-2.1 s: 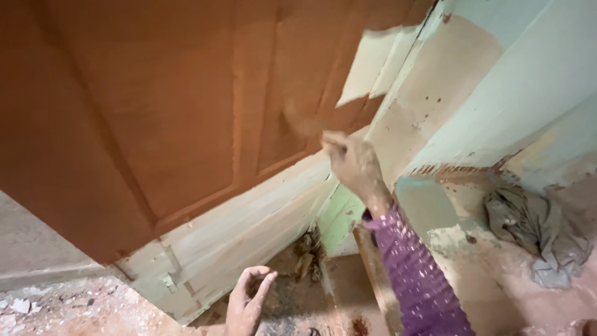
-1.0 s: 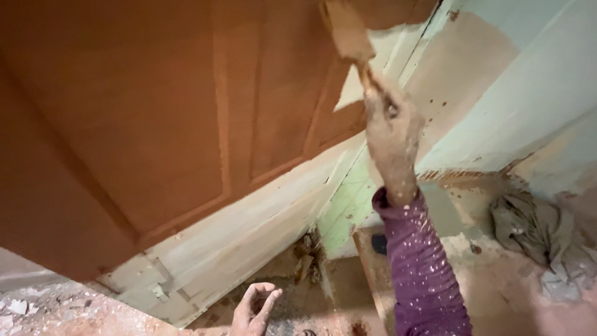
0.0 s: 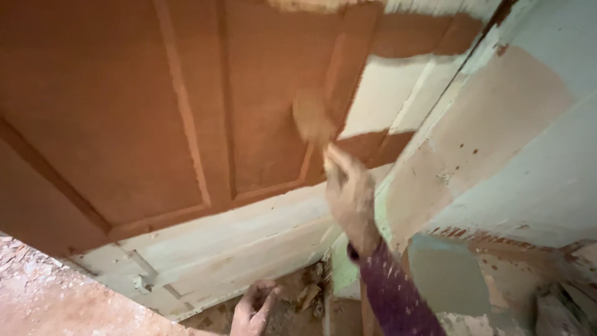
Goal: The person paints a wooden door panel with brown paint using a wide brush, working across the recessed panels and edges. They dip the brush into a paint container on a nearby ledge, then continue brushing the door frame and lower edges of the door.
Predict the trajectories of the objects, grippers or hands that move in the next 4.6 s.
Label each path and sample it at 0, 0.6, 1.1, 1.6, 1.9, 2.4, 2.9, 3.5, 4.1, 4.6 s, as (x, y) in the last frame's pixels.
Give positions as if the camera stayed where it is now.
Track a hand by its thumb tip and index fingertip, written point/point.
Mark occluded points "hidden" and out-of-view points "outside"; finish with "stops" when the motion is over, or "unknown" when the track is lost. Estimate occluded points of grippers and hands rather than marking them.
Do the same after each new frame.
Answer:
wide paintbrush coated in brown paint: (321, 135) (309, 65) (273, 196) (247, 258) (241, 295) (284, 270) (380, 154) (389, 109) (383, 105) (407, 92)
left hand: (276, 288)/(273, 283) (270, 311)/(268, 304) (235, 323)/(234, 316) (209, 331)/(213, 322) outside/(222, 329) (238, 324)/(240, 317) (322, 209)/(316, 184) (348, 189)/(333, 164) (348, 205)/(340, 179) (349, 212)/(342, 185)
right hand: (329, 162)/(330, 147) (324, 125)/(330, 105) (285, 220)/(285, 205) (247, 271)/(256, 261) (242, 312)/(251, 293) (283, 294)/(294, 278) (379, 189)/(390, 172) (389, 137)/(397, 121) (387, 138)/(393, 120) (423, 108)/(419, 100)

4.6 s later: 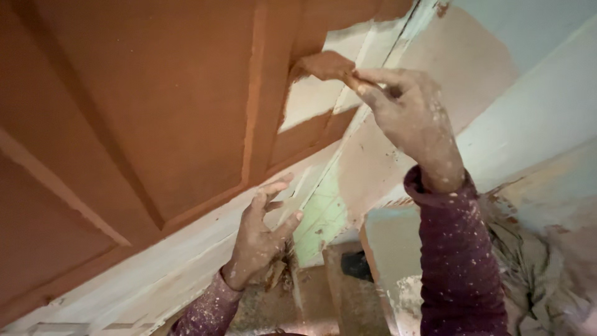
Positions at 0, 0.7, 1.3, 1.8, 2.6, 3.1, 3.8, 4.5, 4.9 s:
wide paintbrush coated in brown paint: (342, 71) (338, 118) (326, 85) (345, 78) (358, 57) (324, 120) (321, 113) (367, 38) (306, 179)
left hand: (298, 215)/(286, 185) (293, 222)/(282, 191) (293, 228)/(282, 198) (304, 232)/(294, 202) (309, 234)/(300, 202) (297, 232)/(285, 202) (296, 237)/(287, 211) (296, 234)/(286, 210) (282, 237)/(272, 214)
right hand: (362, 89)/(357, 79) (357, 138)/(352, 128) (343, 118)/(343, 102) (361, 107)/(362, 89) (373, 98)/(375, 80) (341, 142)/(337, 127) (331, 151)/(332, 135) (375, 98)/(381, 77) (319, 191)/(315, 179)

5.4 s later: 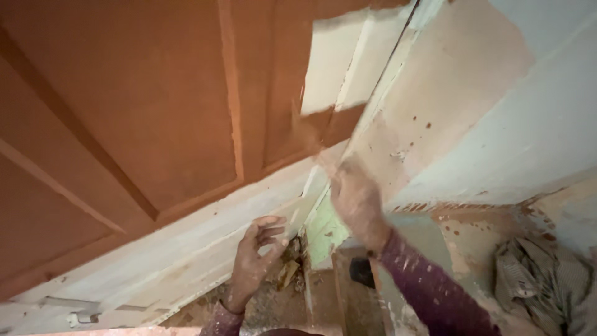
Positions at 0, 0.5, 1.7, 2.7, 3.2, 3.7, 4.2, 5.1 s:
wide paintbrush coated in brown paint: (314, 147) (378, 23) (314, 192) (364, 128) (359, 79) (386, 54) (344, 180) (337, 159)
left hand: (285, 241)/(277, 218) (285, 240)/(279, 217) (272, 248)/(272, 231) (324, 212)/(321, 193) (322, 209)/(319, 191) (314, 203)/(317, 189) (305, 210)/(312, 205) (328, 191)/(329, 183)
right hand: (331, 172)/(328, 164) (368, 104)/(377, 99) (323, 214)/(331, 200) (357, 166)/(371, 147) (361, 123)/(367, 98) (408, 92)/(409, 70) (345, 205)/(351, 193) (342, 202)/(347, 186)

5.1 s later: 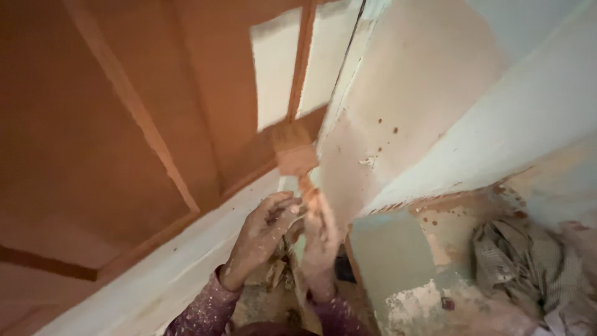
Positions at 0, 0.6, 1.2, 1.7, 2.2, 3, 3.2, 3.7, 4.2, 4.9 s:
wide paintbrush coated in brown paint: (300, 168) (316, 140) (313, 156) (277, 202) (276, 215) (343, 112) (355, 58) (312, 120) (346, 35) (324, 99)
left hand: (292, 210)/(293, 198) (276, 230)/(273, 219) (265, 226)/(262, 217) (268, 233)/(281, 231) (288, 231)/(299, 234) (283, 173)/(272, 142) (264, 95)/(256, 77) (223, 55)/(213, 33) (287, 132)/(278, 91) (295, 191)/(272, 162)
right hand: (311, 216)/(316, 196) (342, 172)/(338, 155) (342, 199)/(333, 177) (300, 249)/(304, 227) (283, 259)/(303, 225) (337, 134)/(353, 109) (355, 87)/(360, 71) (314, 133)/(315, 121) (340, 50)/(346, 36) (319, 111)/(318, 100)

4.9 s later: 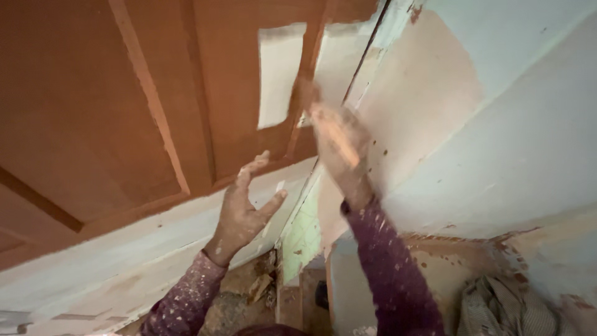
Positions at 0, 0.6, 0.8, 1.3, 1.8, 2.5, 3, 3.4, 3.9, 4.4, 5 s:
wide paintbrush coated in brown paint: (322, 114) (301, 179) (328, 104) (304, 172) (356, 57) (327, 77) (314, 94) (315, 84) (337, 87) (299, 145) (294, 157)
left hand: (281, 195)/(266, 164) (270, 202)/(255, 175) (285, 206)/(269, 176) (274, 202)/(259, 175) (284, 202)/(270, 173) (269, 201)/(258, 174) (265, 202)/(258, 174) (263, 206)/(258, 177) (267, 213)/(266, 183) (266, 218)/(263, 188) (264, 219)/(263, 189)
right hand: (316, 124)/(316, 113) (307, 177)/(301, 171) (331, 120)/(332, 108) (302, 180)/(300, 178) (351, 83)/(358, 67) (351, 147)/(321, 99) (379, 137)/(314, 102) (354, 135)/(320, 121) (337, 128)/(324, 114) (339, 148)/(307, 133) (316, 181)/(299, 159)

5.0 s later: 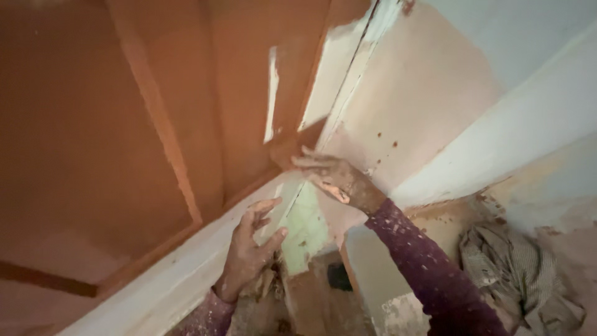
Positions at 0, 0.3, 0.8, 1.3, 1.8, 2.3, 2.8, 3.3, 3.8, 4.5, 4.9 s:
wide paintbrush coated in brown paint: (300, 162) (313, 117) (296, 158) (289, 180) (283, 185) (308, 112) (336, 66) (331, 48) (312, 59) (330, 87) (371, 29)
left hand: (283, 231)/(273, 201) (282, 230)/(271, 201) (269, 231)/(258, 202) (267, 234)/(256, 204) (262, 236)/(248, 207) (265, 238)/(255, 210) (270, 240)/(260, 211) (272, 236)/(260, 209) (253, 229)/(243, 208) (248, 241)/(241, 218) (259, 244)/(252, 221)
right hand: (328, 182)/(306, 164) (322, 160)/(312, 135) (322, 190)/(310, 166) (315, 192)/(295, 166) (322, 210)/(290, 171) (348, 152)/(323, 125) (389, 154)/(348, 110) (348, 121)/(327, 104) (302, 178)/(293, 136) (365, 123)/(342, 110) (381, 111)/(351, 75)

